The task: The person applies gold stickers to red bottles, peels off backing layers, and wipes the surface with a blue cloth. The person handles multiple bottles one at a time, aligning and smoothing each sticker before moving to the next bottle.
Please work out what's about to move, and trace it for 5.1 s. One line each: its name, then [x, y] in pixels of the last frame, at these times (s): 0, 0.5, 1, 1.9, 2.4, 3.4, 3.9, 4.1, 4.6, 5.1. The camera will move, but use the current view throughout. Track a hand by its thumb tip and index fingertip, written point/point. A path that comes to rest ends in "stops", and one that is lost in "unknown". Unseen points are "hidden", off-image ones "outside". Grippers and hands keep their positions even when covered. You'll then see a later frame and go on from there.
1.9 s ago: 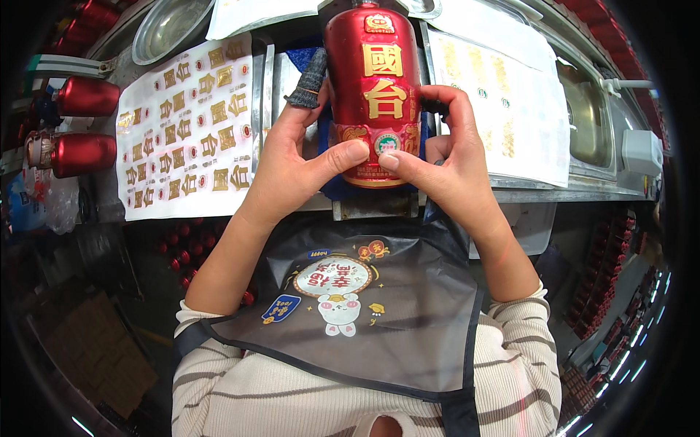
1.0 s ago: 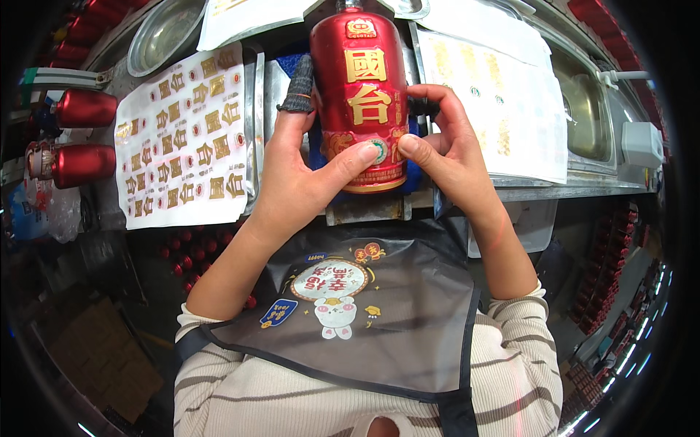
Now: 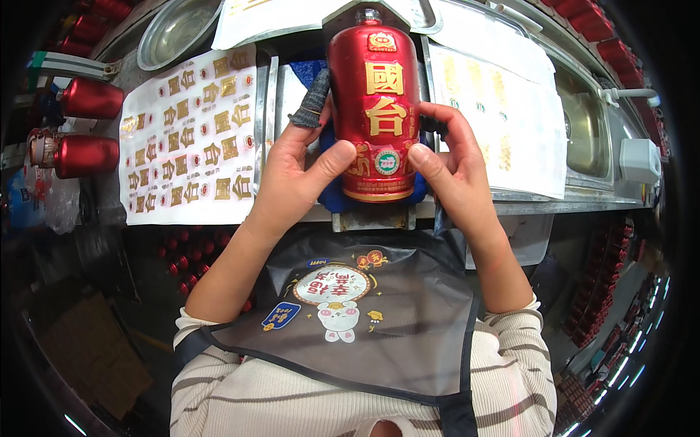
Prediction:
dark blue wiping squeegee: [442, 219] [437, 218] [435, 224] [445, 210] [441, 230] hidden hidden [454, 215] [429, 175] [437, 188]
left hand: [352, 145]/[334, 92] [363, 148]/[343, 93] [374, 151]/[344, 92] [398, 148]/[360, 96] [372, 184]/[335, 102] [363, 181]/[339, 112] [363, 183]/[336, 117] [370, 169]/[342, 108] [388, 154]/[355, 110] [370, 177]/[341, 112]
right hand: [407, 148]/[420, 109] [394, 151]/[420, 109] [390, 158]/[418, 112] [407, 141]/[417, 107] [404, 178]/[421, 115] [407, 177]/[424, 113] [397, 185]/[418, 119] [432, 154]/[433, 118] [423, 178]/[442, 151] [428, 193]/[441, 178]

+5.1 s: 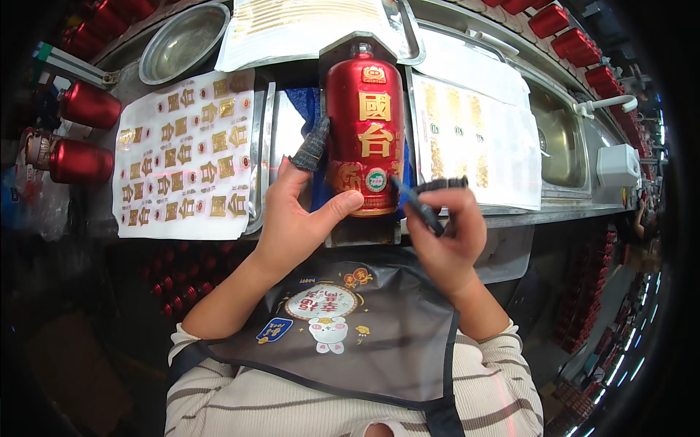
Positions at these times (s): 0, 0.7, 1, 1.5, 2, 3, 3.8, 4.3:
dark blue wiping squeegee: [420, 206] [415, 214] [424, 193] [420, 189] [414, 224] [431, 192] [374, 201] [435, 185]
left hand: [359, 198]/[333, 139] [347, 239]/[345, 212] [368, 213]/[350, 194] [355, 226]/[342, 201] [368, 214]/[348, 139] [367, 177]/[333, 117] [353, 162]/[333, 118] [369, 166]/[341, 121]
right hand: [412, 211]/[423, 197] [408, 216]/[424, 196] [420, 187]/[435, 176] [412, 178]/[422, 169] [414, 213]/[415, 170] [420, 191]/[441, 175] [381, 229]/[357, 208] [421, 188]/[427, 164]

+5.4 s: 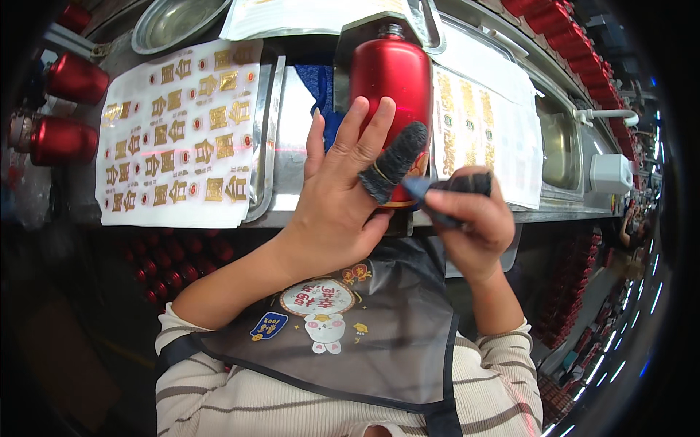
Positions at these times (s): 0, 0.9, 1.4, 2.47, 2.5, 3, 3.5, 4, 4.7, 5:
red bottle with gold characters: [390, 116] [375, 121] [375, 120] [374, 120] [374, 120] [376, 119] [376, 124] [379, 121] stops
dark blue wiping squeegee: [431, 199] [446, 188] [441, 183] [423, 224] [423, 224] [418, 188] [446, 189] [441, 178] [410, 213] [444, 196]
left hand: [378, 203]/[404, 124] [365, 201]/[347, 115] [381, 217]/[348, 106] [391, 176]/[352, 113] [393, 176]/[351, 112] [381, 205]/[355, 120] [380, 203]/[348, 126] [380, 204]/[351, 122] [356, 193]/[363, 152] [372, 196]/[361, 111]
right hand: [433, 207]/[435, 186] [436, 174]/[444, 166] [443, 168]/[442, 158] [401, 167]/[411, 162] [402, 166]/[411, 162] [406, 180]/[426, 149] [438, 178]/[456, 166] [438, 158]/[455, 145] [411, 220]/[416, 213] [416, 208]/[430, 195]

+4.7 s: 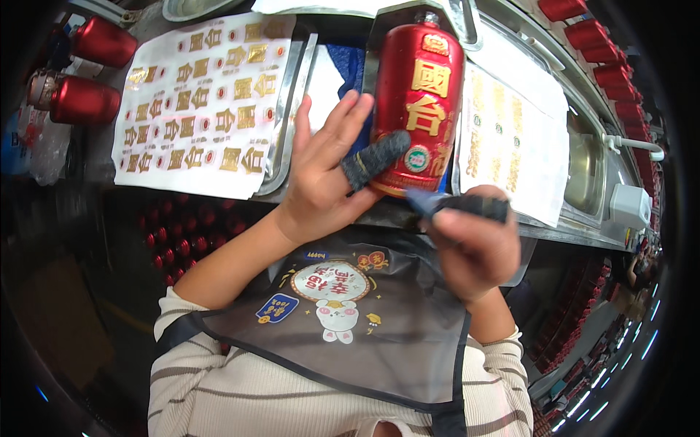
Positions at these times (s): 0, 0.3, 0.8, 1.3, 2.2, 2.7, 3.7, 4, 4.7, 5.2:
red bottle with gold characters: [417, 108] [416, 105] [417, 104] [414, 106] [409, 106] [408, 106] [428, 110] [374, 146] [226, 268] hidden
dark blue wiping squeegee: [433, 204] [471, 192] [464, 158] [452, 178] [461, 166] [466, 183] hidden hidden hidden hidden
left hand: [380, 178]/[392, 136] [396, 183]/[395, 92] [413, 176]/[435, 104] [401, 183]/[394, 89] [396, 190]/[404, 105] [379, 221]/[390, 175] [445, 20]/[420, 24] [322, 38]/[319, 38] [225, 264]/[222, 270] [229, 261]/[227, 263]
right hand: [434, 213]/[440, 205] [440, 201]/[457, 188] [448, 183]/[464, 167] [442, 194]/[466, 179] [461, 161]/[475, 155] [461, 181]/[478, 164] [414, 174]/[464, 108] [391, 242]/[429, 122] [397, 109]/[379, 55] [441, 112]/[430, 61]

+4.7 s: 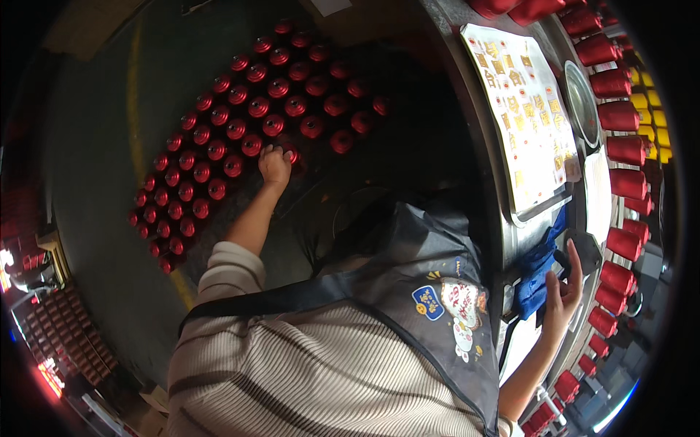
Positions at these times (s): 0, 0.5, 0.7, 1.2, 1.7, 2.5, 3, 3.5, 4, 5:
plain red bottle: outside outside outside outside [570, 254] [552, 287] [562, 287] [567, 289] stops
dark blue wiping squeegee: hidden hidden [530, 325] hidden hidden hidden hidden hidden hidden [582, 360]
left hand: [290, 153]/[282, 153] [287, 151]/[282, 150] [307, 99]/[302, 97] outside [615, 162]/[598, 171] [560, 301]/[569, 258] [571, 300]/[577, 254] [578, 247]/[585, 209] [589, 131]/[585, 102] [626, 314]/[633, 307]
right hand: [551, 271]/[573, 245] [549, 288]/[571, 267] [548, 294]/[572, 274] [532, 319]/[552, 309] [522, 287]/[585, 275] [502, 297]/[556, 301] [506, 302]/[555, 300] [513, 322]/[549, 308] [538, 315]/[554, 306] [602, 328]/[597, 326]

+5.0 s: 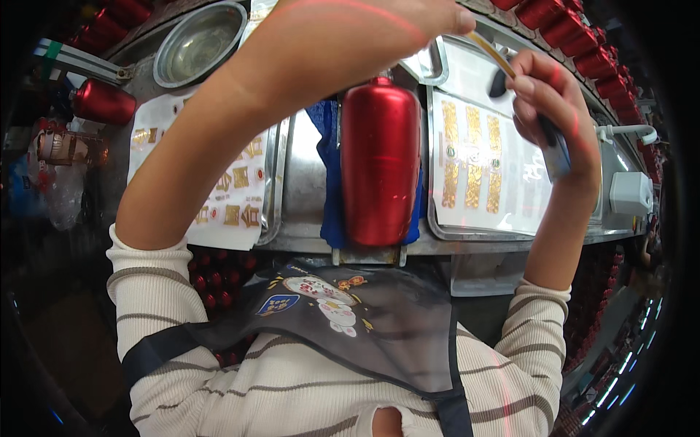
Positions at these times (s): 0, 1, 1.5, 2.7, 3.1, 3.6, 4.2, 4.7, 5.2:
plain red bottle: [381, 162] [381, 162] [381, 158] [393, 141] [383, 145] [380, 151] stops
dark blue wiping squeegee: [553, 147] [446, 274] [422, 265] hidden hidden hidden hidden hidden [449, 265]
thin gold sticker strip: [491, 52] [392, 221] [390, 222] [411, 200] [401, 196] [403, 196] [397, 204] [393, 211] [394, 215]
left hand: [483, 20]/outside [339, 209]/[328, 171] [379, 223]/[344, 160] [376, 241]/[358, 236] [375, 237]/[361, 222] [373, 238]/[358, 232] [408, 228]/[398, 210] [354, 239]/[343, 215] [357, 237]/[367, 221]
right hand: [512, 80]/[510, 84] [424, 224]/[430, 228] [398, 220]/[422, 222] [421, 198]/[433, 199] [414, 191]/[432, 200] [418, 188]/[434, 197] [431, 195]/[436, 196] [421, 218]/[426, 218] [423, 219]/[426, 219]

